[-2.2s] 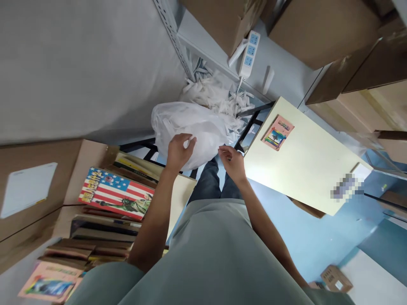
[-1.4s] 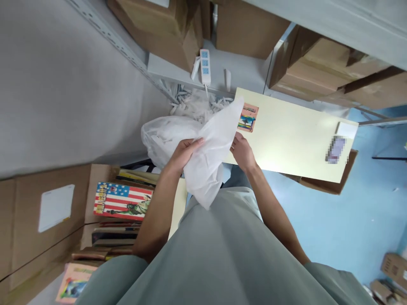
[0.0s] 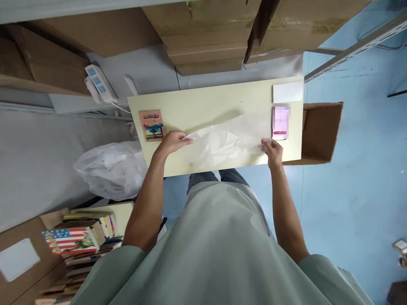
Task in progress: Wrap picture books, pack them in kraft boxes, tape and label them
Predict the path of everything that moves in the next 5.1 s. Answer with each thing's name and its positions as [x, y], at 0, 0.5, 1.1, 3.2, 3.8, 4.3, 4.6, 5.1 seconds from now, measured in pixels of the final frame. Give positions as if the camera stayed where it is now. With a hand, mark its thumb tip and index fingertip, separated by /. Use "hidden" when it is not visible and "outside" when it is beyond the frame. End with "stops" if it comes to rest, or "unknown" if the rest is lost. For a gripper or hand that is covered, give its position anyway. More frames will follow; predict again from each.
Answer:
white translucent wrapping sheet: [226, 141] [218, 134] [214, 136] [212, 136] [201, 133] [201, 133] [201, 133] [206, 132]
small pink picture book with tree cover: [151, 125] [151, 125] [151, 125] [152, 127] [223, 129] [231, 133] stops
left hand: [195, 140]/[186, 142] [179, 131]/[181, 138] [174, 133]/[165, 132] [156, 137]/[147, 135] [219, 137]/[214, 143] [224, 141]/[223, 143] stops
right hand: [262, 138]/[263, 142] [255, 136]/[257, 144] [250, 138]/[257, 140] [211, 148]/[218, 130] [234, 138]/[231, 140] [239, 142]/[239, 147] [240, 144]/[239, 147] [249, 137]/[251, 141]

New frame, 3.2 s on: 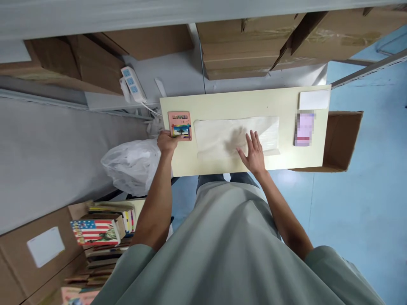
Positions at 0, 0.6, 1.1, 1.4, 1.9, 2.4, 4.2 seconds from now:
white translucent wrapping sheet: [234, 138] [224, 135] [224, 135] [224, 135] [228, 134] [222, 137] [222, 139]
small pink picture book with tree cover: [180, 126] [253, 132] [254, 137] [252, 137] [252, 138] [248, 137] [232, 140]
left hand: [182, 136]/[173, 134] [248, 139]/[241, 144] [246, 143]/[245, 145] [245, 144]/[243, 145] [245, 143]/[243, 144] [241, 143]/[240, 142] [232, 152]/[239, 160]
right hand: [237, 149]/[245, 132] [263, 141]/[257, 143] [262, 145]/[260, 150] [262, 147]/[260, 150] [272, 141]/[272, 145] [248, 144]/[247, 148] [235, 124]/[235, 126]

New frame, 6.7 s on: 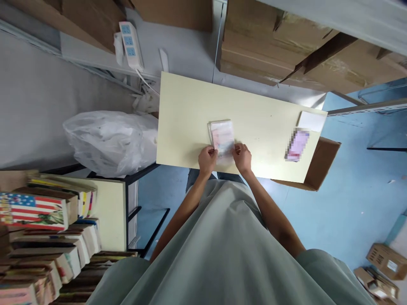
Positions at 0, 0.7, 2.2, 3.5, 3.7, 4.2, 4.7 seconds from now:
white translucent wrapping sheet: [222, 138] [185, 110] [188, 107] stops
small pink picture book with tree cover: [223, 138] [185, 110] [188, 107] stops
kraft cardboard box: hidden hidden outside outside outside [201, 226] [237, 167]
left hand: [216, 150]/[215, 149] [169, 119]/[172, 116] outside/[75, 304] outside outside [139, 301]/[144, 242] [208, 174]/[204, 151]
right hand: [233, 150]/[233, 148] [200, 125]/[196, 123] [140, 293]/[144, 277] outside outside/[129, 298] [264, 241]/[261, 216] [289, 189]/[286, 176]

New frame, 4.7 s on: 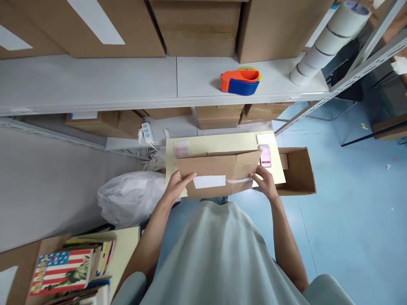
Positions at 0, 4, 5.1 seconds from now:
kraft cardboard box: [218, 173] [235, 156] [227, 159]
right hand: [250, 173]/[249, 168] [257, 156]/[254, 142] [244, 154]/[241, 154]

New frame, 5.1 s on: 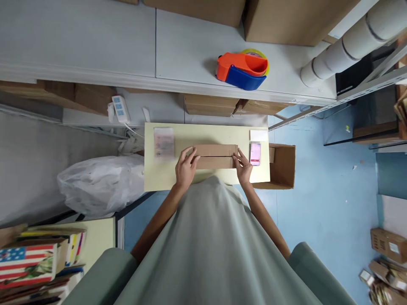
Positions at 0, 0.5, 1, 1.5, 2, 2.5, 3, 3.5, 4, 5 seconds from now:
orange and blue tape dispenser: [242, 70] [242, 70] [242, 70] [242, 70] [242, 70] [242, 70] [240, 71] [221, 143] [206, 168] [213, 166]
left hand: [199, 156]/[197, 149] [199, 157]/[197, 149] [201, 154]/[200, 148] [200, 154]/[201, 148] [199, 153]/[201, 149] [198, 146]/[202, 139] [195, 113]/[198, 107] [179, 162]/[180, 150] [180, 172]/[183, 172] [175, 163]/[182, 161]
right hand: [234, 156]/[231, 154] [231, 159]/[230, 157] [231, 156]/[231, 155] [230, 154]/[229, 155] [230, 154]/[230, 149] [236, 138]/[236, 136] [234, 88]/[242, 73] [218, 157]/[225, 149] [215, 177]/[217, 161] [207, 172]/[234, 171]

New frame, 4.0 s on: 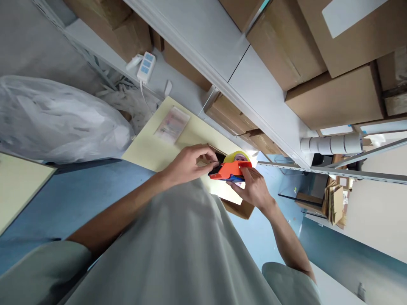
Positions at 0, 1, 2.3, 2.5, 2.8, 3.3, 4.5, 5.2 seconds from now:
kraft cardboard box: [215, 158] [211, 161] [210, 160] [204, 158] [208, 161] [215, 164] [221, 168] [217, 166]
orange and blue tape dispenser: [232, 169] [239, 171] [220, 164] [218, 164] [217, 165] [216, 169] [234, 171] [259, 177]
left hand: [218, 162]/[216, 164] [198, 152]/[198, 153] [197, 159]/[201, 147] [204, 168]/[206, 150] [211, 172]/[214, 145] [209, 168]/[218, 152] [214, 175]/[222, 155] [202, 171]/[215, 154]
right hand: [228, 180]/[234, 169] [234, 173]/[252, 182] [216, 166]/[231, 173] [215, 165]/[230, 173] [214, 166]/[230, 172] [212, 170]/[228, 177] [228, 172]/[234, 171] [255, 178]/[260, 181]

